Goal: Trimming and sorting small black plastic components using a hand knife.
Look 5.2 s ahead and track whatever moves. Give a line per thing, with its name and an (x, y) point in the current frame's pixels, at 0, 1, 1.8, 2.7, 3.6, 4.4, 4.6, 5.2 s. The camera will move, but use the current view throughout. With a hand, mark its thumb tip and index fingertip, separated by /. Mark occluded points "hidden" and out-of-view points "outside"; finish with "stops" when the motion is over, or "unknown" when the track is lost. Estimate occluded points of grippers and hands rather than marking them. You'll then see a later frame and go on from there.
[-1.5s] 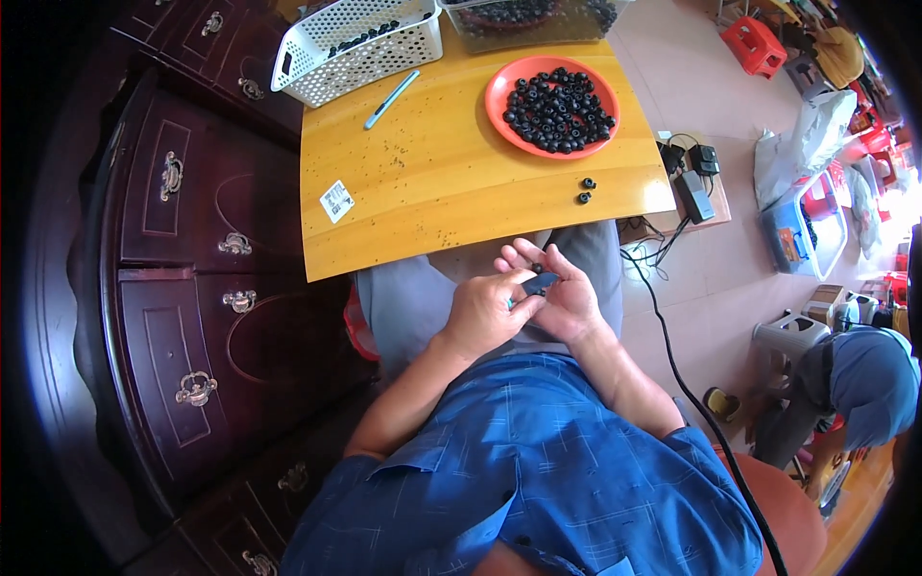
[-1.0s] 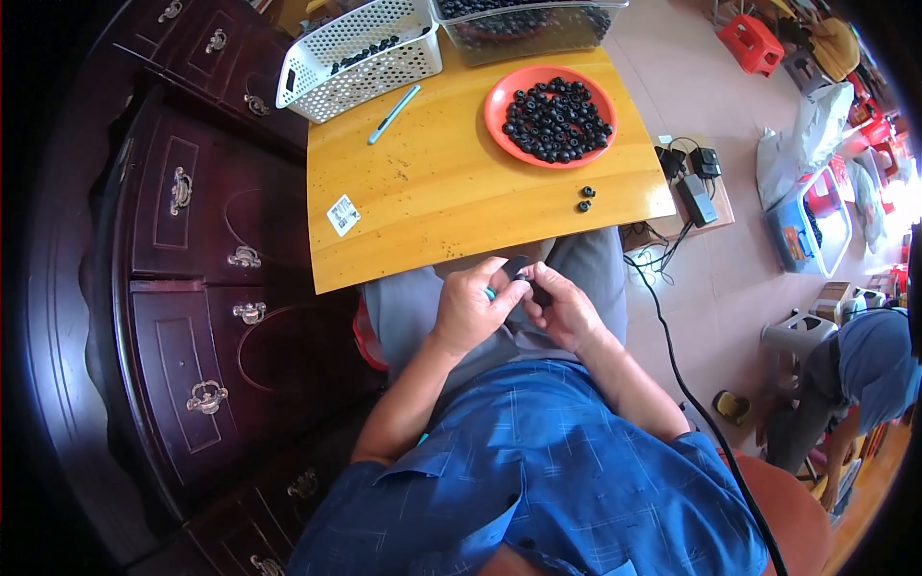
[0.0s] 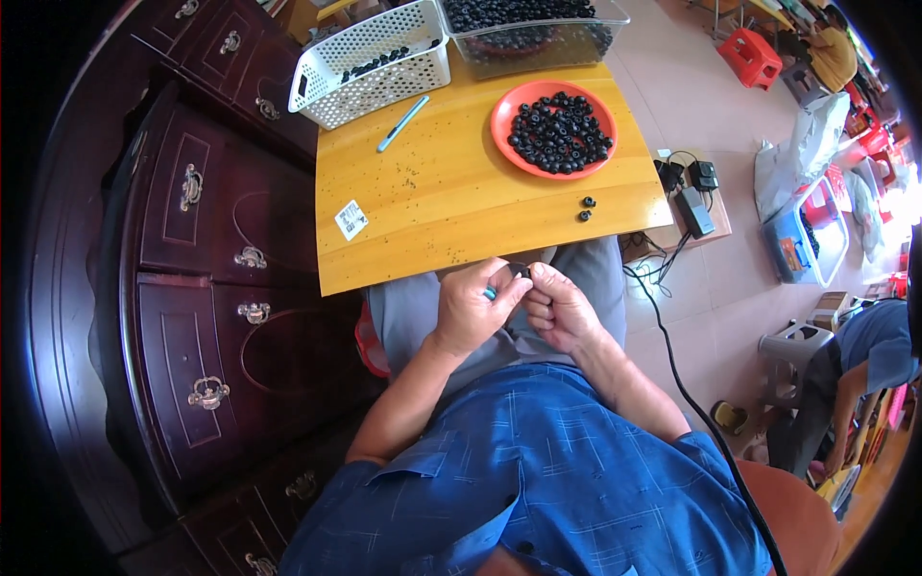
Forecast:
knife with turquoise handle: (496, 288) (520, 296) (507, 298) (511, 302) (528, 299) (499, 300) (501, 303) (510, 290)
small black plastic component: (526, 272) hidden (562, 259) (585, 200) stops
left hand: (524, 282)/(510, 277) (546, 309)/(514, 302) (531, 310)/(507, 306) (532, 310)/(516, 308) (537, 309)/(534, 291) (527, 289)/(523, 278) (528, 287)/(523, 279) (545, 304)/(517, 295)
right hand: (536, 267)/(538, 279) (540, 286)/(537, 288) (569, 253)/(574, 268) (623, 234)/(603, 245) (566, 263)/(524, 263) (540, 275)/(533, 288) (541, 277)/(537, 289) (543, 281)/(530, 293)

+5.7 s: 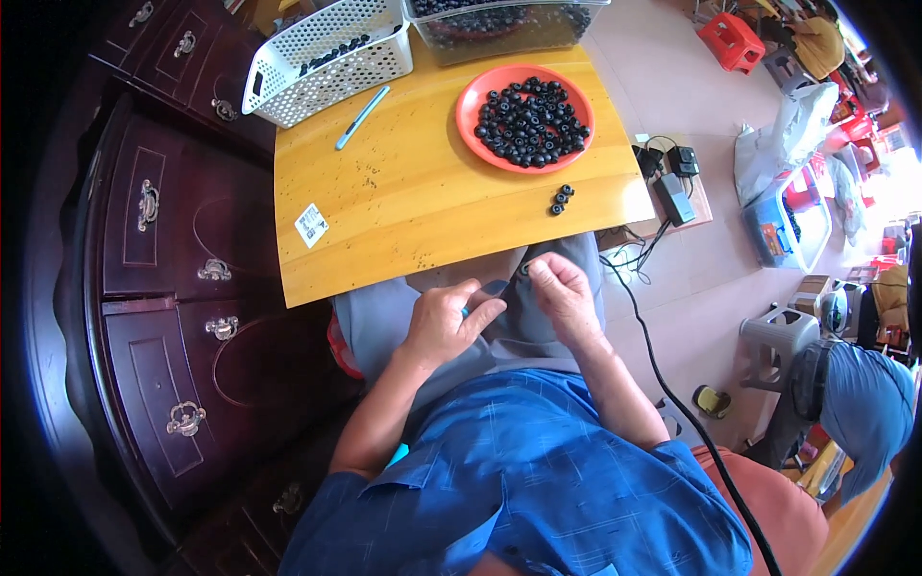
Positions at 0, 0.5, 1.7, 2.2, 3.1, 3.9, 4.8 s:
knife with turquoise handle: (477, 300) (481, 306) (503, 303) (494, 293) (471, 307) (475, 327) (497, 294)
small black plastic component: (526, 268) (548, 226) (550, 214) stops
left hand: (506, 308)/(484, 304) (506, 314)/(484, 312) (513, 306)/(506, 286) (502, 297)/(503, 270) (506, 303)/(501, 281) (499, 301)/(499, 287) (524, 312)/(492, 297)
right hand: (533, 264)/(528, 276) (553, 226)/(566, 233) (520, 267)/(492, 273) (517, 277)/(494, 268) (517, 281)/(498, 292) (519, 283)/(506, 289) (520, 288)/(499, 292)

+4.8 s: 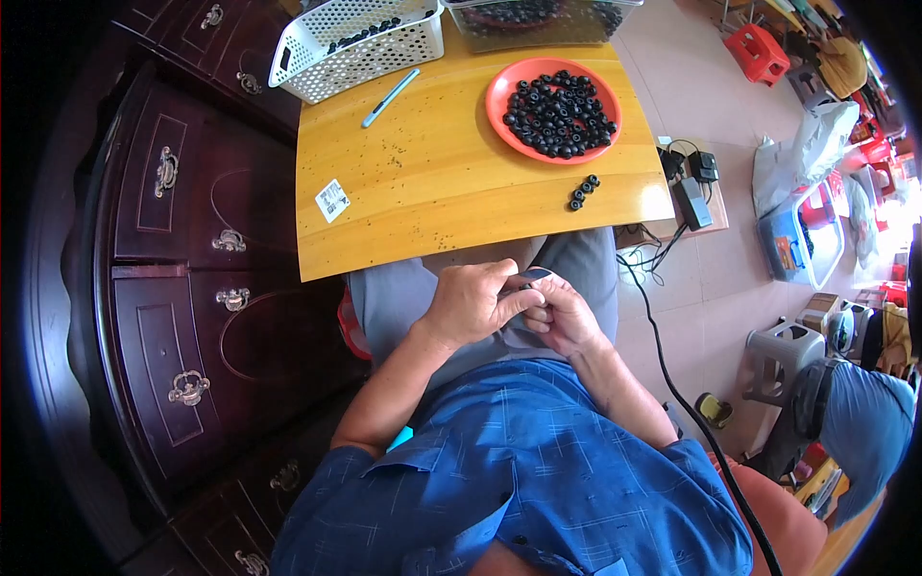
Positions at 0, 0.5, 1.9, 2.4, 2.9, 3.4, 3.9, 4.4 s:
knife with turquoise handle: (516, 281) (517, 283) (511, 291) (507, 295) (532, 295) (518, 288) (503, 291) (503, 301)
small black plastic component: (527, 287) hidden (604, 206) (601, 198) stops
left hand: (542, 300)/(511, 284) (542, 299)/(511, 285) (529, 288)/(512, 294) (529, 295)/(512, 301) (545, 302)/(550, 273) (534, 291)/(535, 270) stops
right hand: (538, 276)/(517, 279) (537, 284)/(533, 284) (610, 200)/(618, 209) (641, 205)/(627, 210) (571, 260)/(531, 263) (545, 276)/(528, 272) (547, 271)/(531, 272) (551, 273)/(536, 278)

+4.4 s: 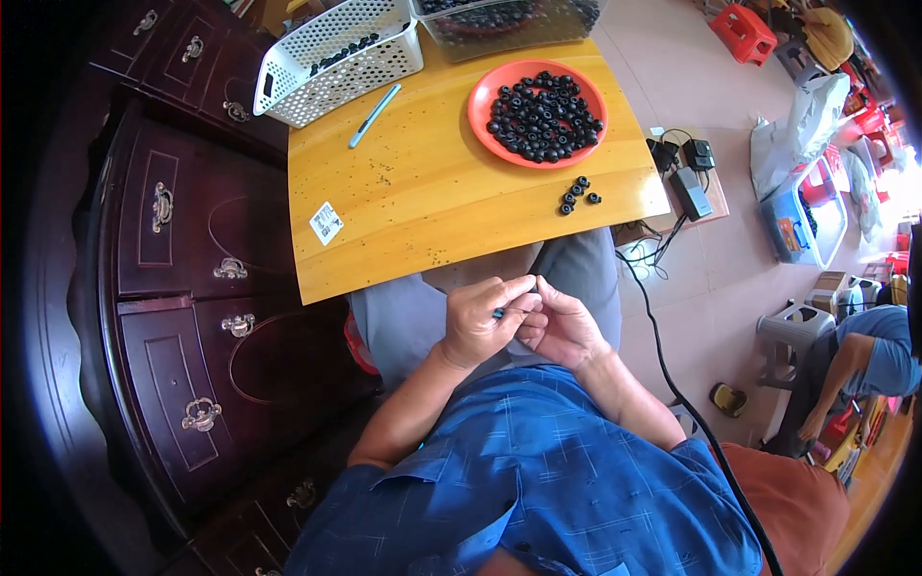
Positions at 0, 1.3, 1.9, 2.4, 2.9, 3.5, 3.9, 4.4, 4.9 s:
knife with turquoise handle: (501, 311) (509, 293) (520, 290) (465, 213) (456, 211) stops
small black plastic component: (536, 285) (526, 294) (555, 281) (576, 271) hidden hidden hidden hidden hidden
left hand: (530, 298)/(533, 279) (545, 309)/(509, 296) (549, 305)/(516, 300) (473, 217)/(461, 215) (587, 253)/(593, 202) (608, 293)/(606, 240) (604, 304)/(607, 263) (499, 212)/(559, 203) (489, 209)/(528, 205)
right hand: (546, 279)/(532, 286) (539, 284)/(531, 291) (545, 283)/(533, 282) (590, 266)/(579, 264) (595, 244)/(557, 242) (588, 239)/(561, 232) (582, 261)/(561, 255) (533, 261)/(518, 233) (437, 281)/(436, 212)

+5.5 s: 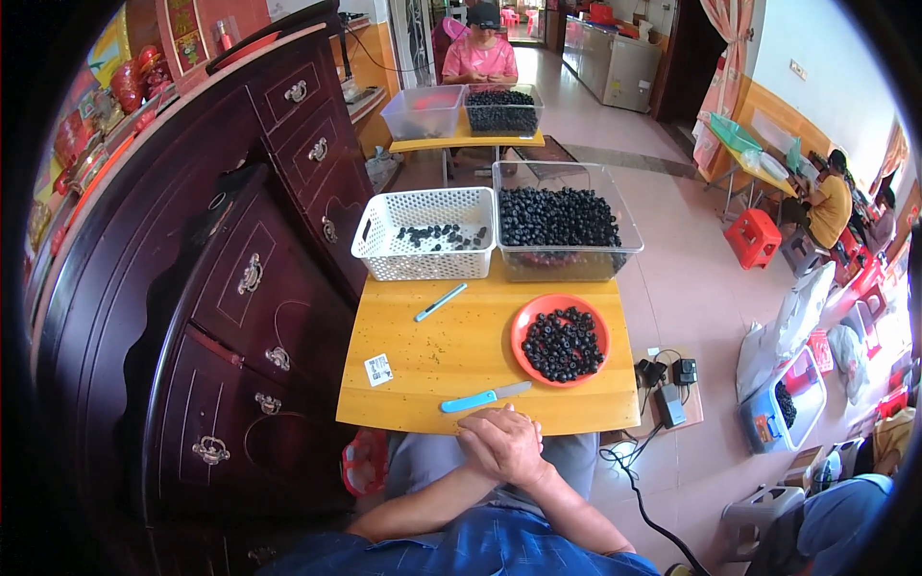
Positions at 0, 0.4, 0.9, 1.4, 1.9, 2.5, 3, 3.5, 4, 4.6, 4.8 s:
left hand: (520, 411)/(538, 418) (522, 421)/(533, 430) (526, 441)/(524, 460) (445, 288)/(437, 293) (433, 247)/(425, 243) (424, 218)/(425, 220) (513, 384)/(513, 361) (560, 374)/(557, 360) (525, 325)/(521, 311) (519, 333)/(514, 314) (515, 332)/(510, 313)
right hand: (467, 435)/(466, 423) (490, 428)/(487, 419) (561, 400)/(552, 403) (556, 410)/(553, 412) (550, 413)/(549, 414) (556, 407)/(554, 407) (589, 367)/(606, 347) (586, 366)/(588, 353) (554, 347)/(576, 322) (527, 344)/(544, 317) (528, 339)/(538, 320)

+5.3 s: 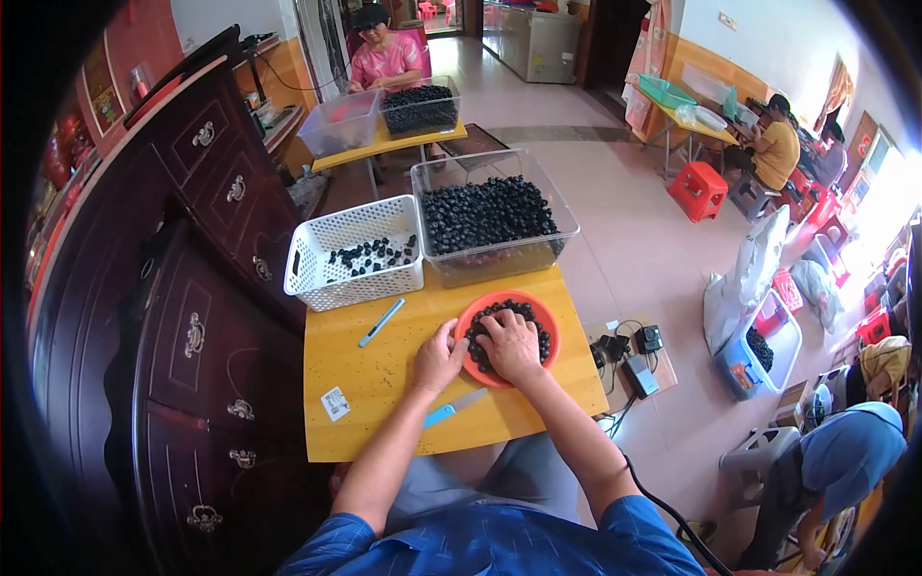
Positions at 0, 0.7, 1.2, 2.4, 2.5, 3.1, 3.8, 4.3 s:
knife with turquoise handle: (452, 409) (452, 409) (452, 409) (452, 409) (452, 409) (454, 411) (445, 431) (471, 495)
left hand: (467, 342)/(457, 322) (464, 338)/(457, 323) (466, 336)/(461, 326) (454, 328)/(447, 319) (454, 328)/(446, 320) (451, 427)/(445, 403) (442, 436)/(438, 426) (469, 489)/(476, 488)
right hand: (481, 338)/(488, 323) (485, 323)/(492, 319) (488, 326)/(493, 320) (539, 350)/(537, 349) (540, 357)/(538, 357) (521, 379)/(528, 376) (528, 391)/(533, 380) (580, 369)/(575, 360)

